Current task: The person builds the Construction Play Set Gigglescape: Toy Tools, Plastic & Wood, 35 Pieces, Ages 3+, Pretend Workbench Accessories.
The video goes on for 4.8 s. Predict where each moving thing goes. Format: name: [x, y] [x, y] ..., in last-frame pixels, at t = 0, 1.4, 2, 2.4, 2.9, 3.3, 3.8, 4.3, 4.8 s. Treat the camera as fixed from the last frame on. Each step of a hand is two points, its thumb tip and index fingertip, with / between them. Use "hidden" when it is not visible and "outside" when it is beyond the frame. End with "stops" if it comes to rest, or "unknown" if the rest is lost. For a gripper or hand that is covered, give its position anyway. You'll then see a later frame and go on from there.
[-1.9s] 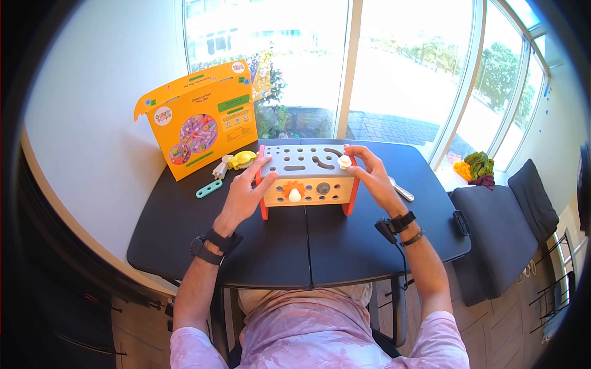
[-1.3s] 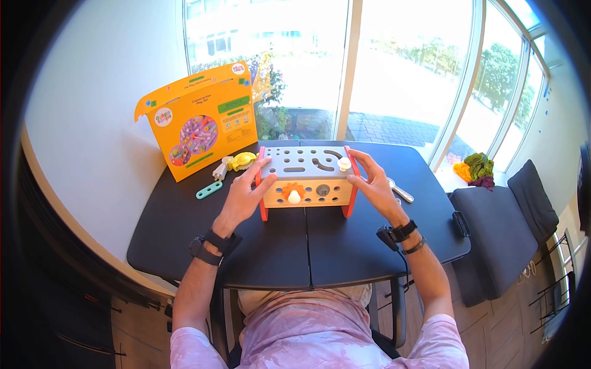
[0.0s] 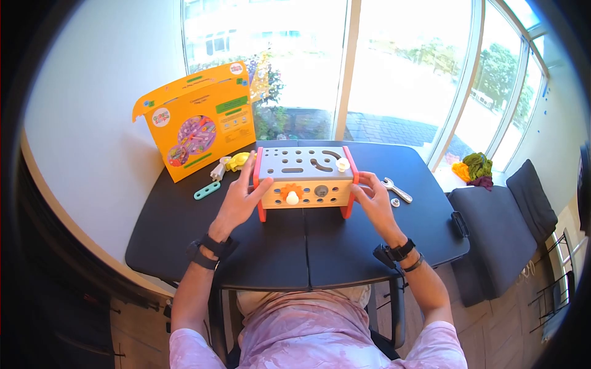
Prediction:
yellow toy circular saw: [235, 163] [235, 163] [239, 162] [238, 140] [266, 123] [269, 136] [269, 137] [270, 136] [274, 142]
left hand: [269, 180]/[262, 161] [269, 228]/[265, 213] [228, 175]/[219, 170] [224, 161]/[222, 164] [269, 145]/[270, 134] [270, 154]/[273, 141] [272, 157]/[273, 142] [264, 132]/[254, 110] [270, 155]/[252, 117]
right hand: [352, 186]/[353, 175] [347, 198]/[347, 181] [348, 193]/[351, 187] [349, 196]/[352, 188] [348, 198]/[350, 187] [349, 199]/[351, 189] [348, 195]/[354, 175] stops

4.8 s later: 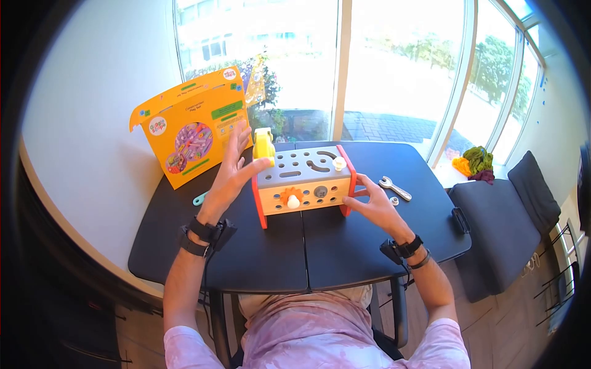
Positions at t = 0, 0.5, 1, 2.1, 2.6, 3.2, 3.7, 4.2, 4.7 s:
wooden toy workbench with red sides: [303, 182] [302, 179] [301, 180] [300, 173] [301, 161] stops
yellow toy circular saw: [263, 148] [264, 150] [263, 135] [277, 123] stops
teal three-hole strip: [199, 199] [199, 199] [199, 199] [199, 199] [199, 199] [199, 199] [216, 183] [285, 151] [285, 151]
left hand: [264, 160]/[245, 123] [262, 171]/[239, 133] [234, 128]/[240, 123] [263, 201]/[270, 196] [284, 196]/[286, 186] [247, 201]/[243, 185] [212, 192]/[209, 186] [275, 157]/[280, 146] [273, 158]/[275, 140]
right hand: [344, 200]/[349, 175] [344, 201]/[348, 176] [347, 194]/[349, 174] [346, 180]/[341, 168] [338, 158]/[336, 151] [349, 157]/[353, 147] [329, 178]/[325, 175] [296, 160]/[297, 150] [300, 156]/[298, 144]

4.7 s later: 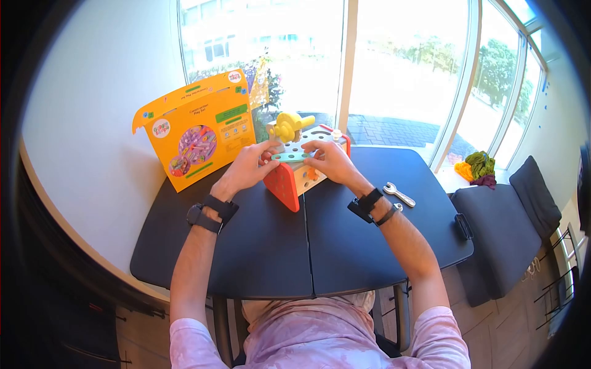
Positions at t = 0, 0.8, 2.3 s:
left hand: [278, 163]/[280, 145] [239, 205]/[241, 191] [258, 235]/[259, 222]
right hand: [305, 161]/[303, 149] [392, 194]/[390, 189] [384, 186]/[382, 180]

